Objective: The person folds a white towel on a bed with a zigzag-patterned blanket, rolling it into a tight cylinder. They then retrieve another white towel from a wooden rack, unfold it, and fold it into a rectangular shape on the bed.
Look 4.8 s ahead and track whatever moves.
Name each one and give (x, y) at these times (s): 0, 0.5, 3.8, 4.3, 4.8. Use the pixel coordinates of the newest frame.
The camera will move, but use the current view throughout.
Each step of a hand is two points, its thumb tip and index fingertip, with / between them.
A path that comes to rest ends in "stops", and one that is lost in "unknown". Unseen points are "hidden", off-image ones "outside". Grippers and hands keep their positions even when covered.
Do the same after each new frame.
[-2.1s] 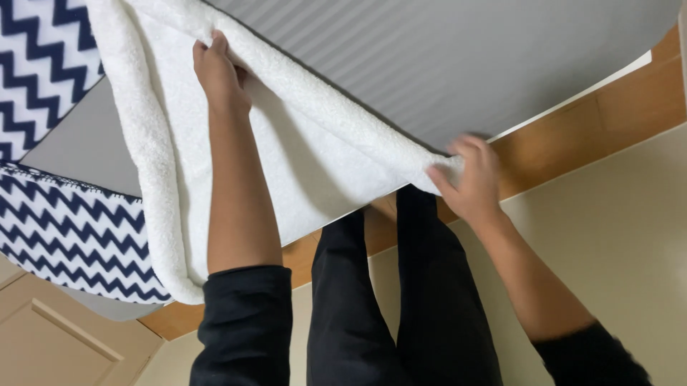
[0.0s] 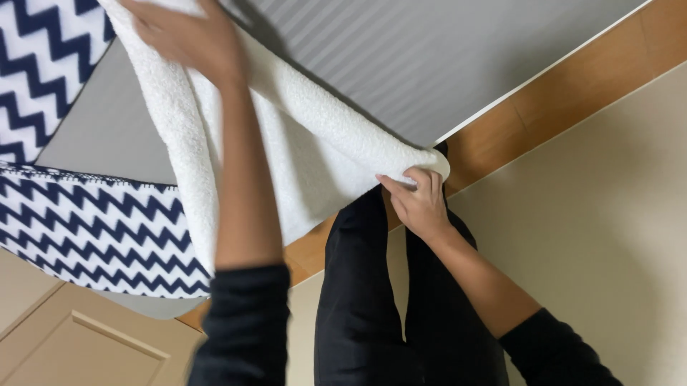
white towel: (268, 134) (270, 143) (239, 146) (223, 159) (220, 159)
left hand: (226, 2)/(151, 18) outside/(155, 16) (230, 168)/(178, 163) (236, 200)/(185, 208) (232, 185)/(212, 182)
right hand: (391, 192)/(377, 181) (355, 173)/(370, 137) unknown

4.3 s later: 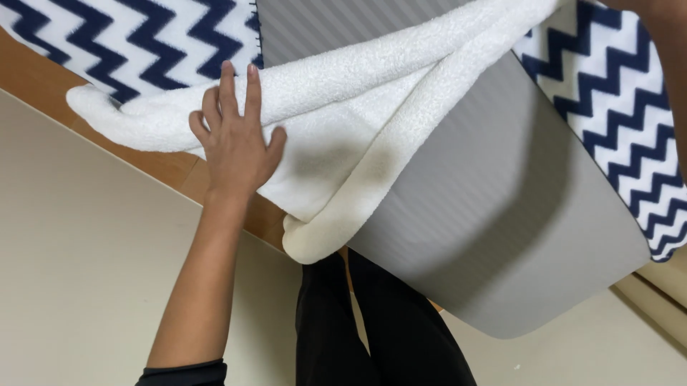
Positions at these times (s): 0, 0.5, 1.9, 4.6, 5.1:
white towel: (333, 118) (338, 122) (332, 152) (375, 87) (382, 76)
left hand: (275, 128)/(250, 69) (293, 122)/(288, 93) (270, 175)/(227, 126) outside outside

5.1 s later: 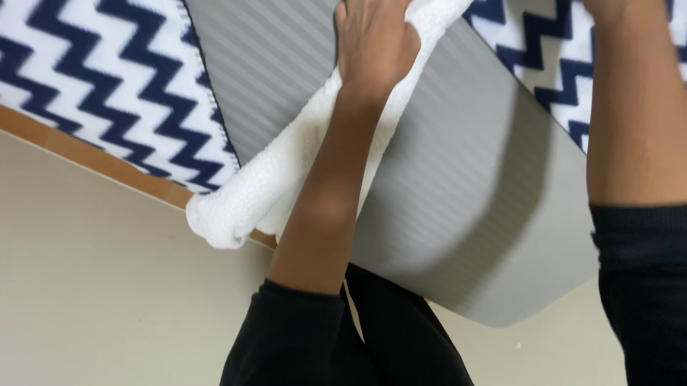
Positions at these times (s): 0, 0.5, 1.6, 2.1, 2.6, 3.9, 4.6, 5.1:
white towel: (317, 129) (324, 113) (333, 110) (344, 120) (308, 159) (273, 174) (257, 197) (279, 224)
left hand: (390, 26)/outside (447, 13)/outside outside/(446, 2) (425, 52)/(435, 30) (395, 107)/(368, 83) (287, 258)/(259, 232) (231, 222)/(192, 187) (249, 250)/(193, 233)

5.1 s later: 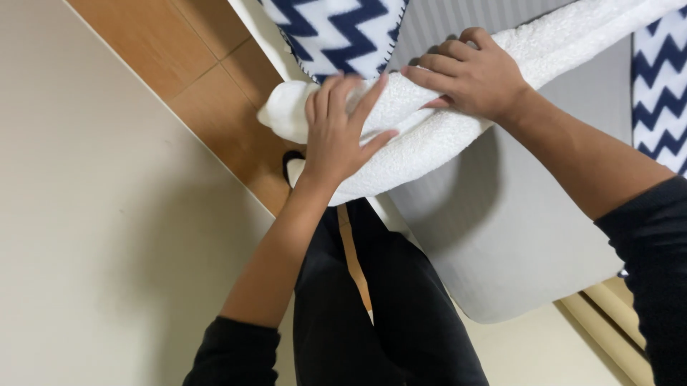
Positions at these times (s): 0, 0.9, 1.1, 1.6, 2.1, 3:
white towel: (445, 113) (456, 93) (448, 93) (418, 95) (443, 91) (491, 71)
left hand: (396, 132)/(386, 79) (403, 145)/(399, 109) (390, 171)/(382, 140) (351, 173)/(336, 140) (387, 160)/(377, 127) (447, 143)/(445, 95)
right hand: (425, 110)/(407, 71) (425, 148)/(439, 116) (430, 140)/(437, 103) (418, 102)/(441, 107) (395, 144)/(411, 124) (512, 75)/(544, 49)

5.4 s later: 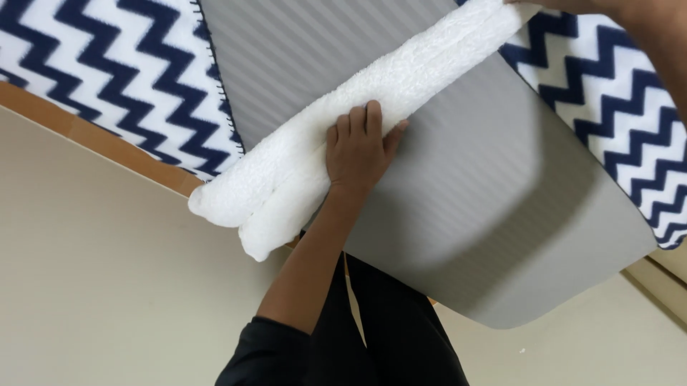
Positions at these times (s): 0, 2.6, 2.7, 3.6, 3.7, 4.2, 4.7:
white towel: (349, 113) (402, 92) (400, 90) (404, 111) (397, 114) (396, 104) (394, 101)
left hand: (396, 125)/(369, 106) (551, 24)/outside (550, 18)/outside (538, 41)/(547, 4) (545, 40)/(550, 2) (540, 8)/outside (525, 35)/(533, 10)

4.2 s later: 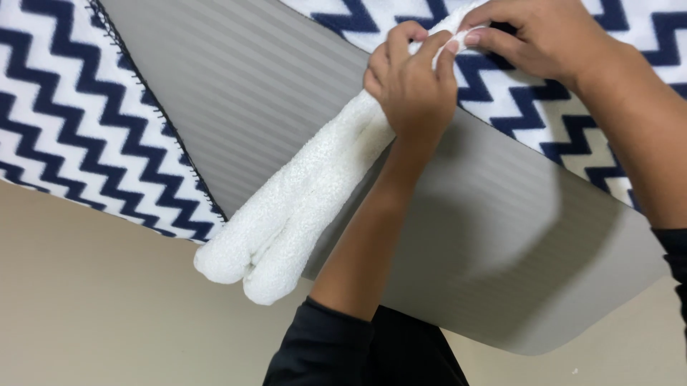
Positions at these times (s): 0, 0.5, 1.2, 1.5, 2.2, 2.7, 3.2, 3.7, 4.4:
white towel: (338, 155) (334, 154) (317, 177) (314, 160) (300, 180) (286, 195) (285, 198) (253, 222) (270, 264)
left hand: (448, 49)/(445, 39) (439, 76)/(440, 53) (412, 77)/(409, 60) (399, 77)/(377, 49) (388, 126)/(365, 84) (347, 211)/(309, 182) (284, 257)/(251, 238) (275, 277)/(239, 259) (224, 309)/(205, 266)
right hand: (467, 41)/(470, 31) (458, 23)/(460, 21) (447, 30)/(459, 16) (416, 20)/(432, 23) (379, 94)/(370, 70) (329, 185)/(326, 160) (305, 224)/(296, 204) (266, 258)/(266, 226) (330, 269)/(297, 213)

